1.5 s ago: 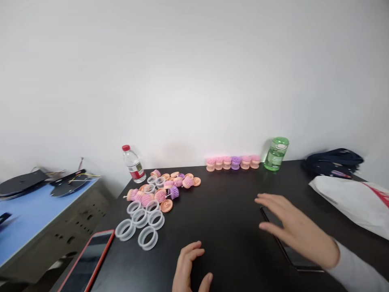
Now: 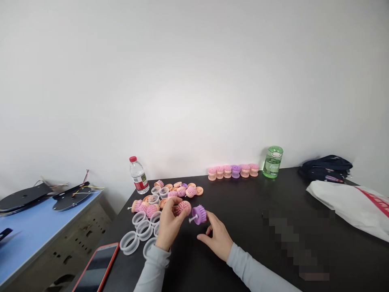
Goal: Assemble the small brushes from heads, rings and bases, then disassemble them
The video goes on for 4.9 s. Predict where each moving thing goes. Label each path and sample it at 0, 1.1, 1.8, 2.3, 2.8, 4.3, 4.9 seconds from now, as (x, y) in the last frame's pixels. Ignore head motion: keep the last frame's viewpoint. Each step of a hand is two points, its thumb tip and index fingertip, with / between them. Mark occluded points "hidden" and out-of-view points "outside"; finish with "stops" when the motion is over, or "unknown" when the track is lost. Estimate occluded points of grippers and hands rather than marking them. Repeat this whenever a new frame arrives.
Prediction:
purple brush head: (199, 215) (230, 185) stops
pink brush head: (184, 208) (192, 204) (202, 205) (221, 205) (220, 205) (216, 229) (212, 222)
peach round brush base: (177, 212) (192, 218) (216, 218) (215, 214) stops
clear plastic ring: (159, 231) (159, 231) (159, 231) (159, 231) (190, 217) (203, 232) (201, 225)
left hand: (186, 207)/(183, 202) (191, 224)/(192, 210) (203, 206)/(203, 203) (190, 214)/(188, 205) (190, 220)/(189, 212) (209, 229)/(210, 228) (210, 232)/(202, 218)
right hand: (201, 238)/(199, 213) (199, 232)/(192, 208) (216, 222)/(209, 204) (221, 208)/(221, 198) (220, 208)/(220, 200) (214, 239)/(210, 226) (213, 229)/(212, 203)

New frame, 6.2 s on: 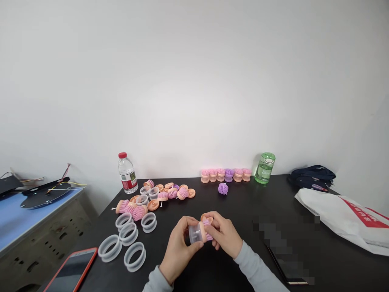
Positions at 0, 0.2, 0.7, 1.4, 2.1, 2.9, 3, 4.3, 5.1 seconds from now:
pink brush head: (206, 231) (205, 227) (204, 230) (175, 224) (184, 227) (184, 228) (184, 228) (191, 233) (196, 176)
peach round brush base: (205, 218) (205, 219) (205, 222) (205, 225) (205, 230) (201, 232) (201, 233) (199, 230) (195, 181)
clear plastic ring: (195, 234) (194, 232) (195, 234) (187, 224) (196, 228) (193, 230) (193, 230) (196, 231) hidden
left hand: (204, 244)/(198, 228) (204, 240)/(197, 227) (202, 241)/(202, 230) (188, 224)/(180, 214) (197, 229)/(189, 220) (196, 228)/(194, 227) (197, 229)/(195, 228) (198, 232)/(195, 221) (191, 245)/(191, 210)
right hand: (203, 229)/(202, 219) (202, 239)/(201, 215) (203, 243)/(200, 221) (206, 235)/(199, 214) (196, 242)/(201, 222) (195, 248)/(197, 223) (195, 249)/(198, 223) (203, 235)/(195, 221) (196, 179)/(197, 174)

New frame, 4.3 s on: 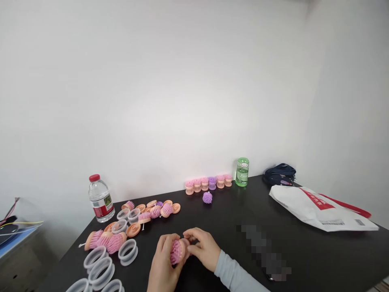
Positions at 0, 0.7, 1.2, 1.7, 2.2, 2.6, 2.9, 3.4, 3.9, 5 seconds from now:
pink brush head: (176, 252) (181, 190) stops
peach round brush base: (185, 247) (179, 195) stops
clear plastic ring: (182, 249) hidden hidden (181, 192) stops
pink brush head: (167, 210) (167, 210) (167, 210) (171, 222) (189, 248) (189, 259) (187, 262) (186, 265) (186, 269) (181, 261)
clear plastic ring: (128, 251) (128, 251) (128, 251) (146, 253) (164, 255) (173, 264) (174, 268) (172, 269) (174, 276) (171, 267)
left hand: (184, 250)/(181, 238) (178, 267)/(176, 227) (190, 272)/(188, 238) (140, 252)/(150, 230) (161, 271)/(161, 254) (175, 278)/(171, 252) (175, 277)/(175, 260) (172, 274)/(173, 256) (174, 277)/(177, 265) (176, 281)/(168, 259)
right hand: (190, 253)/(181, 239) (180, 192)/(182, 187) (172, 196)/(173, 188) (173, 227)/(166, 216) (188, 255)/(186, 236) (189, 268)/(184, 247) (188, 272)/(182, 252) (187, 276)/(181, 258) (187, 282)/(180, 264) (185, 277)/(185, 237)

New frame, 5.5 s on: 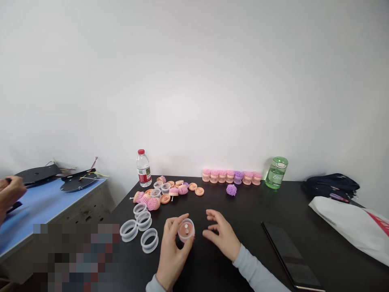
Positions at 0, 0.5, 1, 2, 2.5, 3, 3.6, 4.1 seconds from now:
pink brush head: (185, 232) (185, 235) (187, 234) (185, 242) (185, 245) (187, 259) (187, 237) (189, 242)
clear plastic ring: (187, 229) (191, 228) (192, 228) (195, 237) (194, 241) (192, 251) (195, 233) (197, 237)
peach round brush base: (199, 191) (199, 191) (197, 190) (200, 236) (200, 240) (199, 248) (210, 227) (211, 231)
left hand: (192, 234)/(188, 216) (194, 233)/(189, 225) (195, 234)/(190, 222) (201, 245)/(199, 229) (203, 252)/(201, 233) (200, 244)/(202, 246) (203, 241)/(195, 227) (204, 243)/(200, 233)
right hand: (205, 231)/(206, 212) (227, 192)/(229, 183) (198, 197)/(198, 185) (201, 246)/(197, 226) (202, 254)/(196, 229) (205, 250)/(194, 249) (195, 247)/(197, 215) (198, 242)/(197, 225)

